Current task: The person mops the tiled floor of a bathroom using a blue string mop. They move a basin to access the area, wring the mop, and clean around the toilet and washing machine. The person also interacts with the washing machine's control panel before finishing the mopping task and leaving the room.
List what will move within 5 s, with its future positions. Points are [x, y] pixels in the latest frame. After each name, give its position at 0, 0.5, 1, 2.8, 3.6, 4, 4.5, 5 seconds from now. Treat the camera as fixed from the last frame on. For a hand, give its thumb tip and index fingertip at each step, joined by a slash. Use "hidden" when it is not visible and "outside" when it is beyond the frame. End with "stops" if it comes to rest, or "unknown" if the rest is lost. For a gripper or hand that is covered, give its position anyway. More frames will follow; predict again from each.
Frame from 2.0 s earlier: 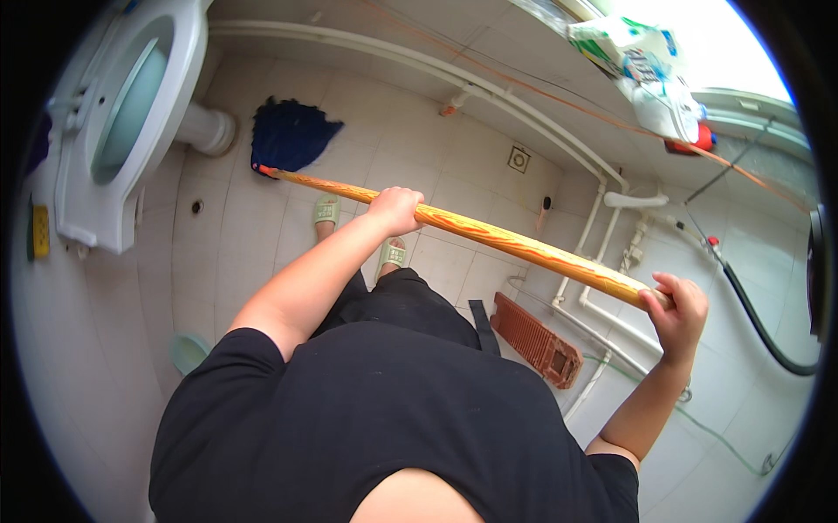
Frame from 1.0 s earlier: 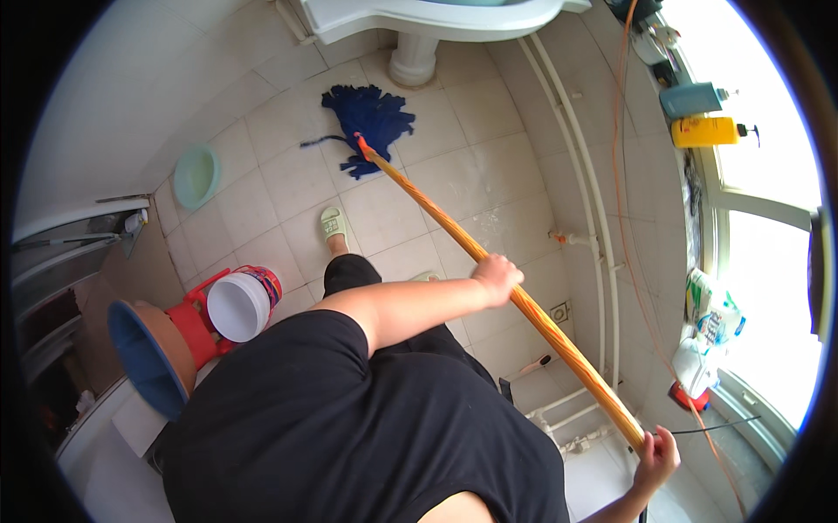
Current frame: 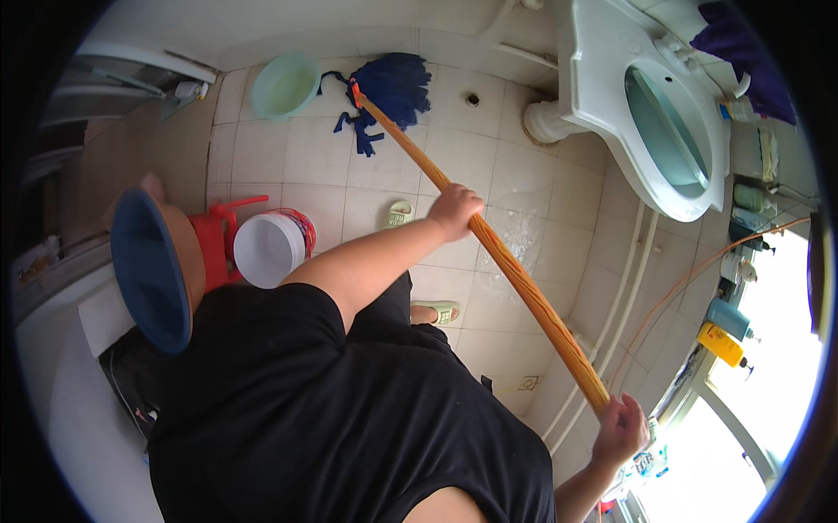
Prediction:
blue string mop with wooden handle: [360, 98] [422, 194] [475, 177] [523, 56] [418, 58] outside [401, 46] outside
left hand: [476, 217]/[473, 216] [495, 293]/[497, 279] [487, 311]/[484, 321] [389, 133]/[395, 139] [331, 144]/[340, 147] [318, 130]/[328, 133] [317, 122]/[327, 127] [322, 103]/[331, 107]
right hand: [615, 400]/[626, 400] [636, 512]/[636, 516] [520, 520]/[524, 514] unknown

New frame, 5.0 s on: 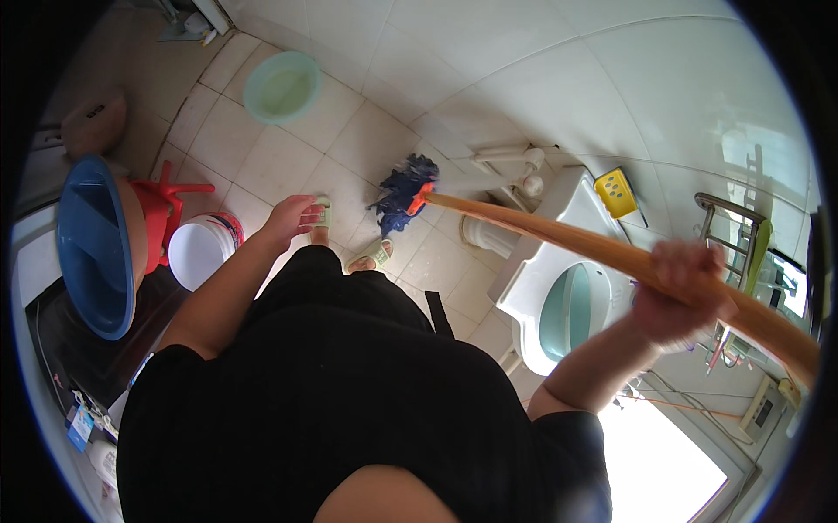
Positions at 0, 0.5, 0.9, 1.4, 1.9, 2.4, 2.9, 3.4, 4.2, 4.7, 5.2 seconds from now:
blue string mop with wooden handle: [423, 196] [425, 203] [450, 185] [459, 166] [463, 178] [451, 178] [446, 181] [442, 182] [424, 246] [412, 212] [409, 220]
left hand: [310, 199]/[315, 201] [385, 141]/[384, 126] [324, 175]/[319, 176] [335, 172]/[327, 180] [353, 141]/[348, 140] [359, 138]/[352, 135] [362, 136]/[354, 132] [443, 119]/[437, 114] [434, 281]/[434, 263] [396, 303]/[391, 298] [405, 257]/[402, 266]
right hand: [715, 280]/[704, 241] [446, 162]/[429, 142] [484, 193]/[477, 187] [486, 180]/[482, 174] [517, 187]/[534, 184] [527, 178]/[539, 182] [531, 172]/[520, 188] [421, 194]/[426, 181] [488, 361]/[492, 354] [409, 339]/[411, 337] [398, 350]/[398, 356]

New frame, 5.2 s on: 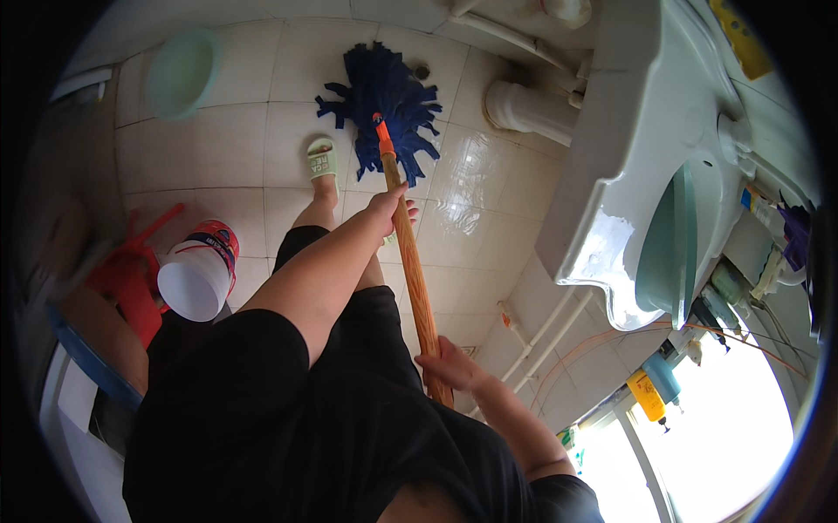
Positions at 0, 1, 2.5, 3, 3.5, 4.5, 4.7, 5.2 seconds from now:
blue string mop with wooden handle: [385, 140] [423, 216] [452, 201] [409, 223] [357, 236] [415, 255] [438, 255] [477, 295]
left hand: [406, 189]/[406, 202] [410, 270]/[419, 280] [343, 117]/[367, 112] [385, 108]/[412, 112] [413, 106]/[420, 126] [343, 109]/[361, 113] [331, 149]/[338, 151] [302, 167]/[314, 165]
right hand: [418, 349]/[426, 347] [427, 229]/[420, 238] [442, 217]/[481, 199] [403, 274]/[390, 263] [353, 270]/[360, 277] [414, 292]/[414, 287] [435, 291]/[436, 289] [469, 313]/[477, 320]

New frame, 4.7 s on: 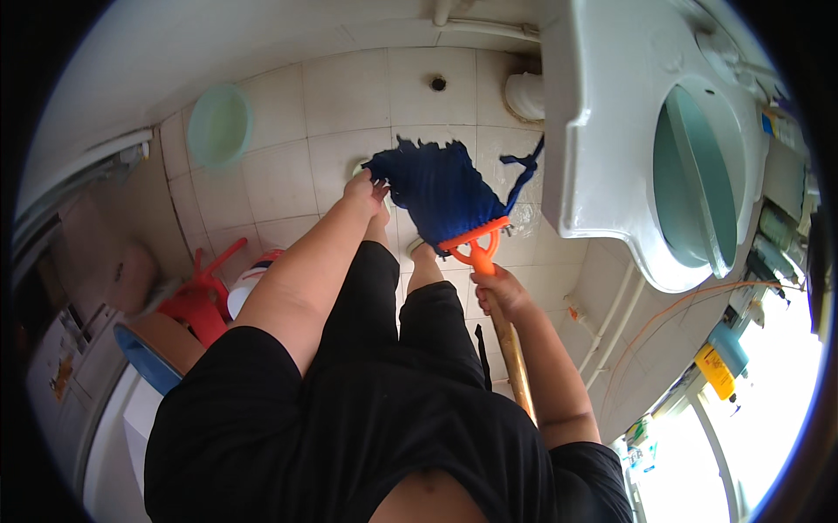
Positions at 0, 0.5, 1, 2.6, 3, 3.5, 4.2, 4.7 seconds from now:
blue string mop with wooden handle: [478, 246] [521, 289] [532, 320] [486, 466] [243, 496] hidden hidden hidden
left hand: [366, 167]/[374, 168] [339, 185]/[351, 183] [342, 222]/[355, 220] [158, 258]/[173, 217] [140, 288]/[160, 248] [140, 331]/[149, 308] [65, 341]/[61, 324] [34, 260]/[42, 249]
right hand: [474, 278]/[477, 276] [523, 303]/[532, 309] [534, 325]/[539, 327] [534, 382]/[539, 367] [419, 376]/[438, 350] [48, 355]/[46, 340] unknown

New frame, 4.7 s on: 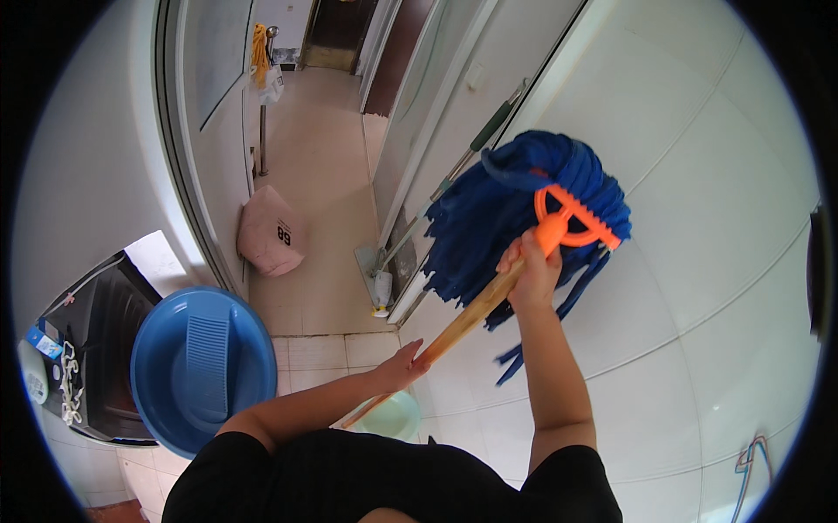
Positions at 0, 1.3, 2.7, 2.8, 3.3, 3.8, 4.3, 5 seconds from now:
blue string mop with wooden handle: [560, 222] [534, 151] [514, 140] [514, 140] hidden hidden hidden hidden
left hand: [425, 364]/[414, 339] [450, 279]/[446, 273] [269, 232]/[263, 232] [265, 230]/[258, 232] [287, 194]/[280, 202] [300, 158]/[296, 163] [297, 116]/[295, 120] [298, 88]/[296, 91]
right hand: [522, 229]/[523, 231] [519, 174]/[523, 176] [367, 182]/[370, 171] [358, 179]/[360, 171] [358, 169]/[359, 167] [353, 140]/[353, 143] [366, 122]/[368, 125] [346, 85]/[347, 88]

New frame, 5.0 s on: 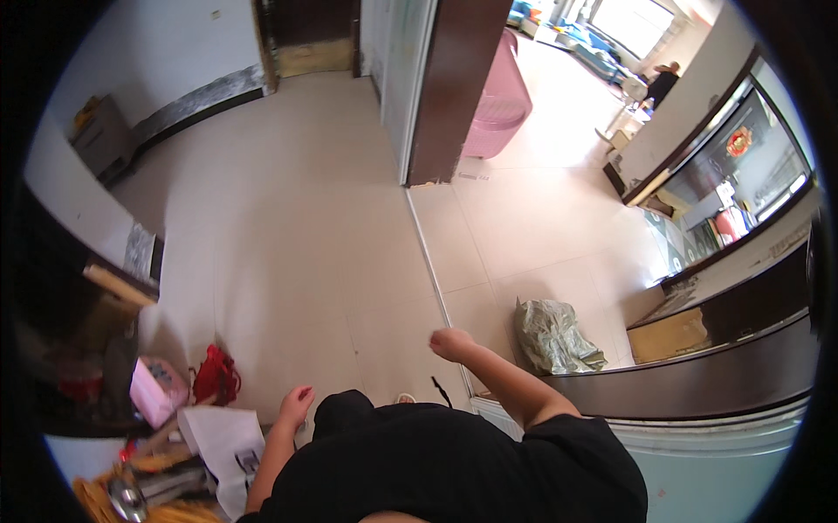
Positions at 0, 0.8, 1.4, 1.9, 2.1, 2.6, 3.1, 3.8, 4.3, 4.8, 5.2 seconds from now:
dark brown door with red decoration: [312, 29] [312, 29] [312, 29] [312, 29] [312, 29] [312, 29] [312, 29] outside outside outside outside
left hand: [314, 394]/[312, 390] [278, 182]/[279, 183] [251, 135]/[250, 142] [272, 74]/[269, 78] [276, 70]/[272, 72] [272, 63]/[267, 68] [289, 31]/[287, 32] [288, 26]/[286, 29] [289, 24]/[287, 28] [279, 33]/[277, 37] [271, 27]/[269, 31]
right hand: [432, 348]/[435, 346] [381, 204]/[384, 207] [332, 107]/[336, 108] [358, 99]/[361, 103] [351, 84]/[353, 86] [318, 42]/[320, 42] [327, 25]/[332, 23] outside outside [302, 4]/[301, 3] [316, 8]/[322, 6]

